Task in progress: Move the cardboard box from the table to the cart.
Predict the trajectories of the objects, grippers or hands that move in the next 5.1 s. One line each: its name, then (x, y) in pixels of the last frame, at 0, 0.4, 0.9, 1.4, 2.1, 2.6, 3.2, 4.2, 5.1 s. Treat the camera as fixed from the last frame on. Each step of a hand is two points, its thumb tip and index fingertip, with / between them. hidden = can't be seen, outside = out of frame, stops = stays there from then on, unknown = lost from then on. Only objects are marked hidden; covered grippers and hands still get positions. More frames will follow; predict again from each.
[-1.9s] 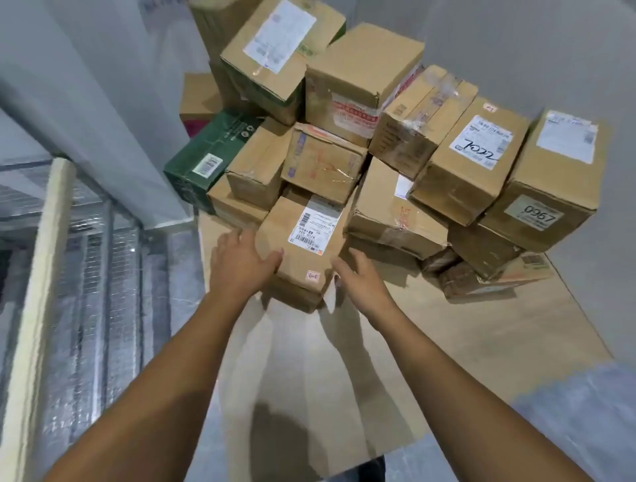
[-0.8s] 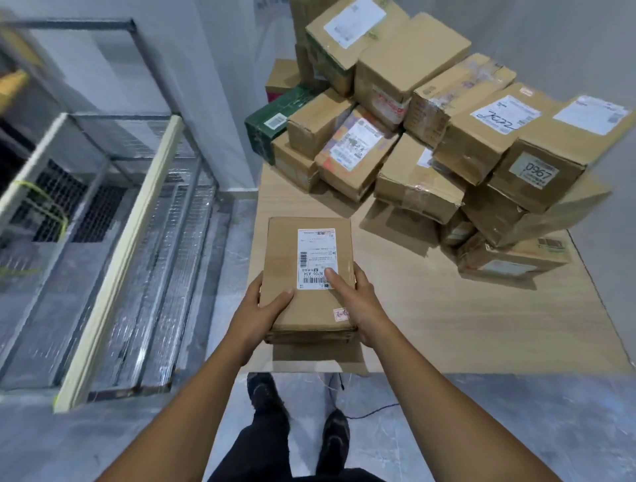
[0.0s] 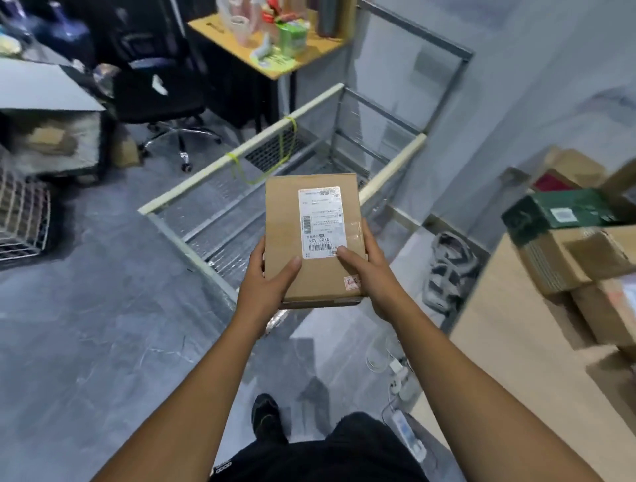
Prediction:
cardboard box with white label and pink sticker: (313, 238) (256, 214) (244, 222) (242, 259) (221, 265) stops
left hand: (301, 255)/(272, 233) (237, 210)/(209, 205) (241, 200)/(217, 212) (238, 248)/(220, 254) (241, 247)/(227, 243) (236, 241)/(220, 238) (276, 199)/(263, 203) outside/(633, 346) outside
right hand: (334, 246)/(357, 216) (264, 200)/(278, 181) (249, 186)/(254, 182) (250, 239)/(248, 231) (241, 232)/(236, 241) (251, 235)/(253, 238) (300, 187)/(309, 179) outside outside

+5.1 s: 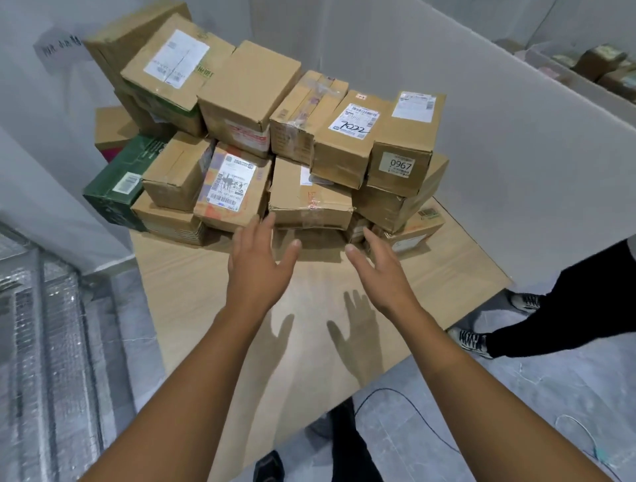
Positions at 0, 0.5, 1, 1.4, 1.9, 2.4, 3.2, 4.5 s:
cardboard box with clear tape over its label: (310, 194) (310, 189) (319, 204) (311, 253) (154, 409) outside outside outside
left hand: (294, 239)/(270, 212) (300, 198)/(273, 196) (299, 217)/(279, 214) (287, 282)/(267, 267) (134, 472)/(85, 443) outside outside outside
right hand: (350, 243)/(365, 223) (341, 199)/(348, 195) (348, 211)/(361, 221) (333, 258)/(344, 237) (194, 407)/(207, 353) outside outside outside

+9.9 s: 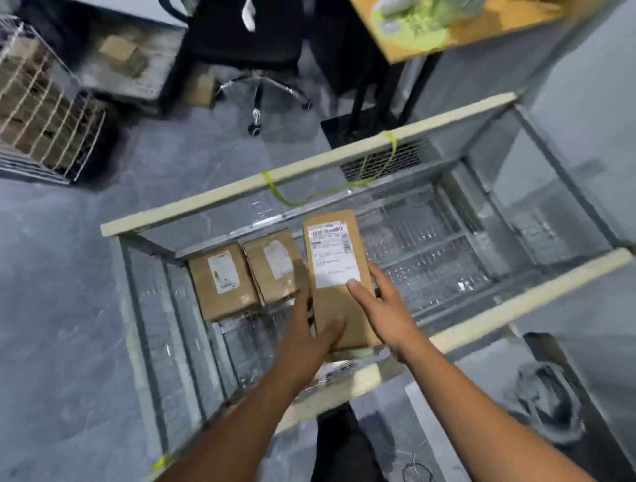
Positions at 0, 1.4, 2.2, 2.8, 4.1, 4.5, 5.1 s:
narrow cardboard box marked 0967: (341, 281) (311, 250) stops
left hand: (348, 314)/(308, 273) (307, 261)/(292, 242) outside unknown
right hand: (348, 279)/(358, 259) (321, 248)/(335, 237) outside unknown

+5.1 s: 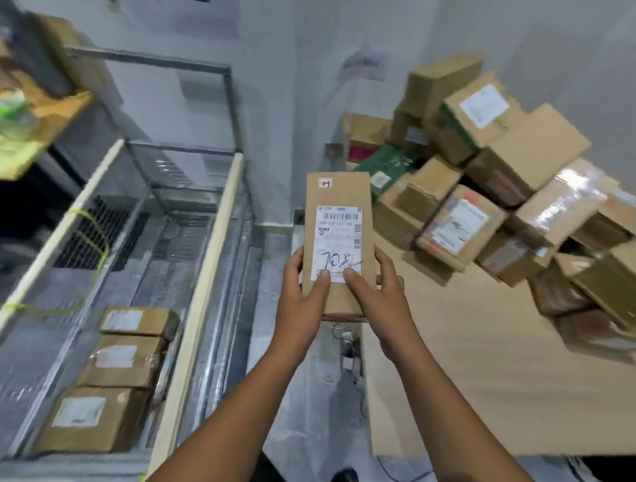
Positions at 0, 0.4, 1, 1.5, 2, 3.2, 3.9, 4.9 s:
narrow cardboard box marked 7022: (339, 244) (137, 223) (101, 225) (145, 267) (144, 298) stops
left hand: (327, 270)/(310, 245) (146, 250)/(125, 238) (104, 229)/(91, 240) (141, 294)/(128, 306) (150, 307)/(128, 314) (143, 230)/(132, 237) (382, 233)/(367, 216) (530, 160)/(505, 134)
right hand: (349, 269)/(369, 242) (156, 234)/(176, 216) (114, 227)/(118, 223) (153, 267)/(152, 261) (155, 296)/(151, 287) (164, 214)/(178, 204) (409, 242)/(433, 228) (579, 181)/(592, 186)

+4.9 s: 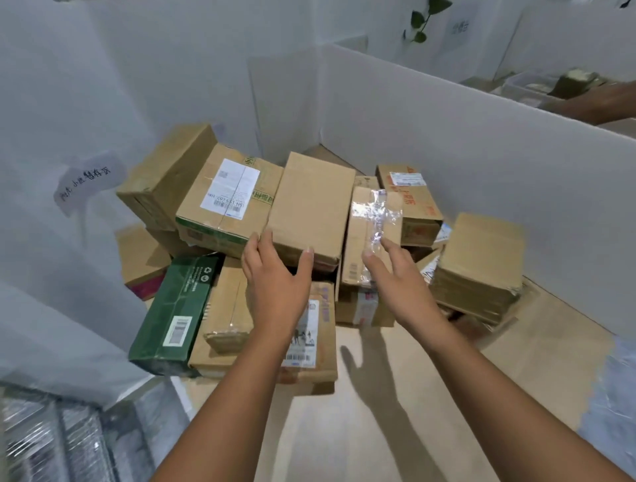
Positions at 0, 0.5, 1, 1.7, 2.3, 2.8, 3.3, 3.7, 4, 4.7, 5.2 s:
large plain-topped cardboard box: (309, 209) (312, 209) (339, 278) outside hidden outside outside outside outside outside outside
left hand: (306, 246)/(264, 226) (300, 232)/(257, 211) (334, 312)/(277, 273) outside unknown
right hand: (366, 247)/(381, 230) (334, 226)/(348, 220) (394, 295)/(390, 258) outside unknown

